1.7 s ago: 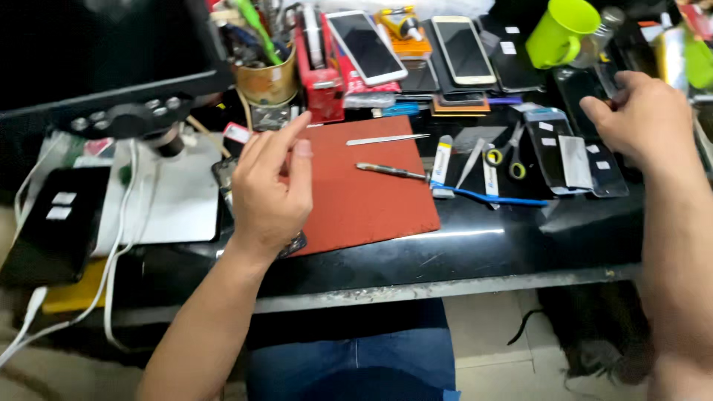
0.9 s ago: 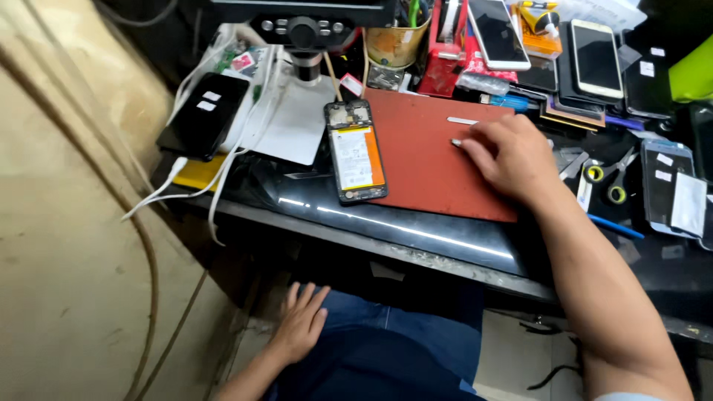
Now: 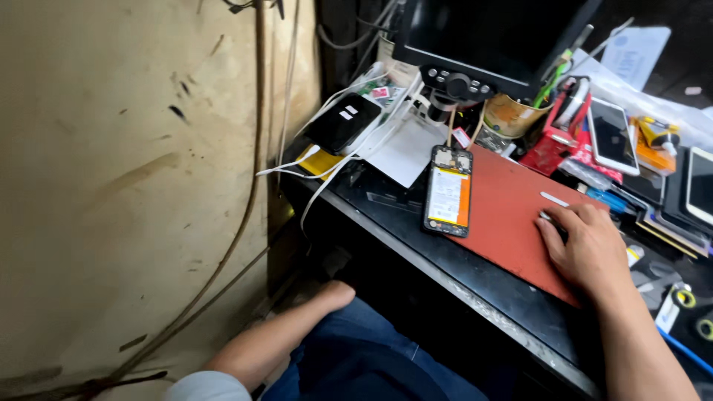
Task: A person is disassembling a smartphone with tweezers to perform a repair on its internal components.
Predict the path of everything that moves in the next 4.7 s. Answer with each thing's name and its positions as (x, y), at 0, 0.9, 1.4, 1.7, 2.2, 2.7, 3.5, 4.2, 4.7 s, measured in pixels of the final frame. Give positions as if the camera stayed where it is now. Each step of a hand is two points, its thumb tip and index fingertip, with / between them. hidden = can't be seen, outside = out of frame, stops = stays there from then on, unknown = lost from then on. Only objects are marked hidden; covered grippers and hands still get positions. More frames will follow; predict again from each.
opened smartphone with orange and white battery: (449, 192) (449, 192) (459, 193) (461, 193) (461, 194) (454, 195) (500, 199) (494, 183) (495, 185)
small metal precision screwdriver: (548, 218) (553, 216) (563, 216) (553, 224) (549, 224) (542, 225) (572, 213) (540, 232) (540, 232)
phone motherboard with metal shields: (452, 160) (450, 160) (448, 160) (449, 161) (450, 161) (447, 163) (519, 171) (490, 148) (490, 149)
left hand: (356, 287)/(350, 290) (461, 177)/(470, 158) (452, 191)/(455, 169) (454, 190)/(448, 173) (457, 194)/(447, 171) (454, 195)/(437, 166) (488, 199)/(492, 191) (492, 190)/(491, 167) (496, 193)/(493, 169)
right hand: (541, 223)/(545, 210) (542, 221)/(546, 210) (556, 217)/(558, 211) (543, 222)/(552, 212) (541, 223)/(551, 212) (540, 228)/(548, 216) (571, 216)/(574, 203) (564, 219)/(572, 203) (620, 230)/(614, 223)

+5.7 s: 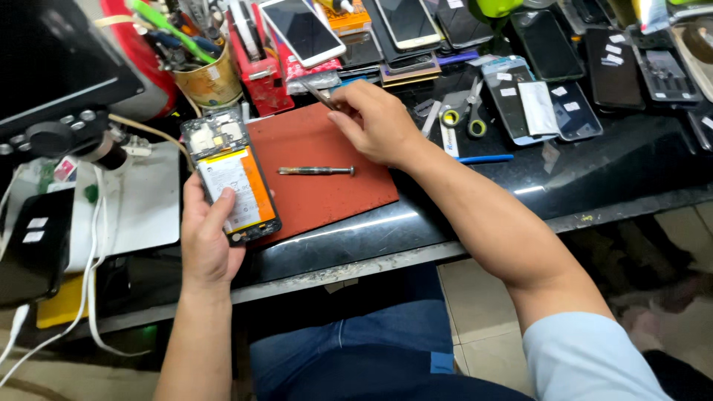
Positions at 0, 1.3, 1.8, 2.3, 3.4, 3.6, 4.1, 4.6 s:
opened smartphone with orange and white battery: (232, 178) (238, 177) (239, 178) (245, 179) (249, 181) stops
silver metal tweezers: (330, 102) (303, 135) (303, 134) (300, 138) (311, 139) (310, 139) (305, 144) (299, 147)
phone motherboard with metal shields: (216, 136) (223, 133) (224, 133) (231, 132) (238, 136) stops
right hand: (334, 113)/(333, 104) (312, 141)/(305, 133) (311, 142)/(304, 132) (309, 142)/(304, 137) (312, 140)/(312, 136) (312, 140)/(312, 136) (313, 145)/(307, 140) (308, 147)/(302, 142)

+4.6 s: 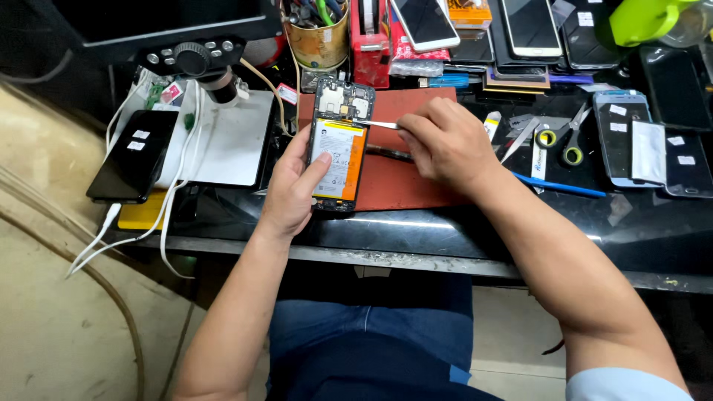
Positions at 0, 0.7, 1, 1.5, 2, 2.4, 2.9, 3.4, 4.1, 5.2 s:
opened smartphone with orange and white battery: (339, 147) (340, 148) (352, 124) (325, 123) (332, 121) (331, 121) (346, 130) (347, 121) stops
silver metal tweezers: (391, 126) (412, 116) (422, 99) (422, 105) (407, 114) (411, 112) (402, 113) stops
phone motherboard with metal shields: (345, 101) (352, 104) (375, 78) (343, 81) (346, 81) (346, 81) (360, 87) (358, 77) (361, 77) (364, 78)
left hand: (331, 155)/(325, 120) (334, 153)/(333, 121) (346, 125)/(351, 96) (319, 121)/(321, 99) (324, 124)/(330, 102) (324, 122)/(328, 101) (336, 128)/(335, 105) (337, 118)/(338, 94) stops
right hand: (404, 128)/(401, 122) (424, 119)/(420, 107) (436, 113)/(433, 97) (435, 117)/(436, 106) (422, 128)/(422, 118) (429, 122)/(424, 117) (411, 132)/(403, 118) (403, 127)/(402, 116) (402, 126)/(402, 115) (407, 122)/(407, 112)

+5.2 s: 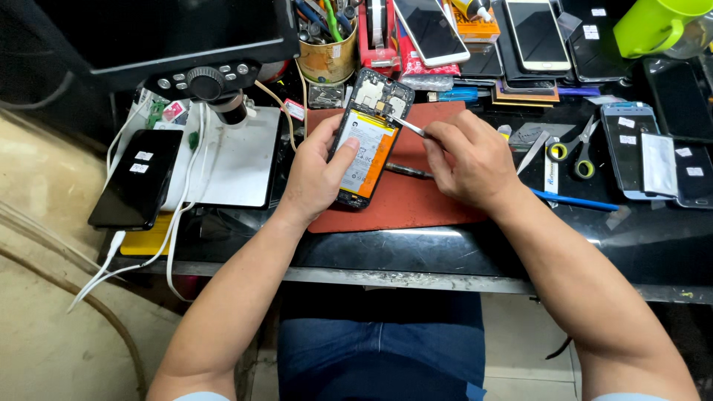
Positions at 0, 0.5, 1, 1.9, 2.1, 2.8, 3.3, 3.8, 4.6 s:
opened smartphone with orange and white battery: (368, 140) (367, 141) (369, 142) (368, 143) (368, 143) (371, 143) (370, 142) (370, 145) (377, 154)
phone motherboard with metal shields: (382, 96) (382, 96) (383, 98) (383, 98) (383, 98) (386, 99) (385, 97) (387, 101) (398, 114)
left hand: (358, 139)/(359, 115) (359, 139)/(360, 116) (360, 140)/(361, 116) (358, 140)/(361, 117) (358, 140)/(361, 116) (358, 142)/(363, 119) (358, 141)/(361, 118) (358, 143)/(363, 120) (366, 150)/(374, 126)

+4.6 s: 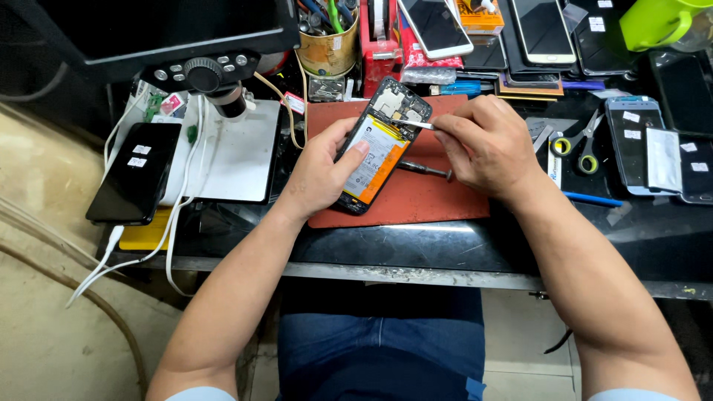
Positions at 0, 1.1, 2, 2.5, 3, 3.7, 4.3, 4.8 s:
opened smartphone with orange and white battery: (379, 148) (380, 157) (383, 147) (365, 133) (344, 109) (341, 110) (358, 118) (357, 146)
silver metal tweezers: (426, 126) (428, 130) (418, 155) (429, 139) (431, 115) (424, 130) (421, 136) (419, 135)
phone motherboard with metal shields: (400, 107) (407, 121) (400, 102) (369, 84) (331, 62) (334, 63) (359, 71) (352, 100)
left hand: (368, 144)/(376, 119) (375, 153)/(385, 132) (375, 150)/(379, 122) (354, 134)/(355, 112) (339, 132)/(326, 96) (334, 126)/(324, 93) (346, 134)/(340, 96) (349, 130)/(349, 109)
right hand: (437, 128)/(433, 122) (442, 128)/(440, 127) (401, 166)/(404, 122) (416, 150)/(419, 106) (446, 129)/(431, 111) (432, 142)/(429, 126) (433, 135)/(431, 119) (431, 146)/(430, 135)

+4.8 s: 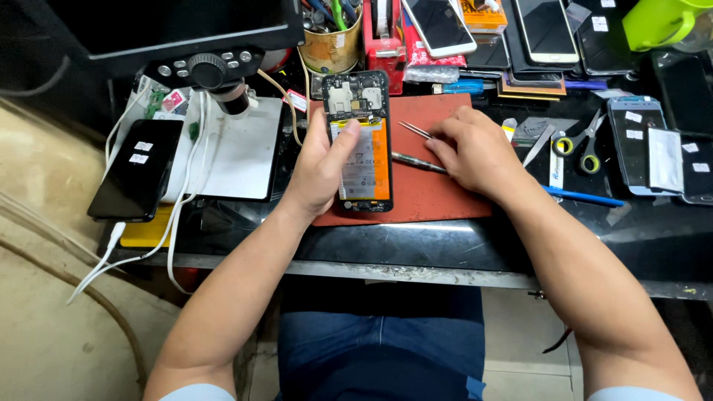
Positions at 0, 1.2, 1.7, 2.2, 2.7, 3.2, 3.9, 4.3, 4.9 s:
opened smartphone with orange and white battery: (360, 143) (374, 166) (374, 167) (372, 170) (375, 167) (369, 167) (376, 173) (352, 164) (353, 171)
silver metal tweezers: (421, 133) (479, 139) (475, 139) (472, 137) (467, 127) (486, 122) (501, 109) (510, 102) hidden
phone motherboard with metal shields: (355, 96) (377, 120) (377, 121) (377, 122) (376, 126) (369, 130) (446, 109) (446, 105) (426, 120)
left hand: (353, 126)/(352, 105) (379, 140)/(380, 122) (378, 140)/(381, 122) (379, 143)/(382, 127) (379, 143)/(372, 113) (370, 137)/(371, 92) (380, 149)/(363, 82) (362, 144)/(331, 95) (355, 147)/(333, 116)
right hand: (434, 144)/(432, 132) (455, 136)/(449, 123) (448, 135)/(444, 122) (447, 136)/(443, 126) (455, 133)/(454, 118) (488, 120)/(469, 121) (476, 104)/(468, 100) (474, 98)/(467, 95) (445, 142)/(441, 122)

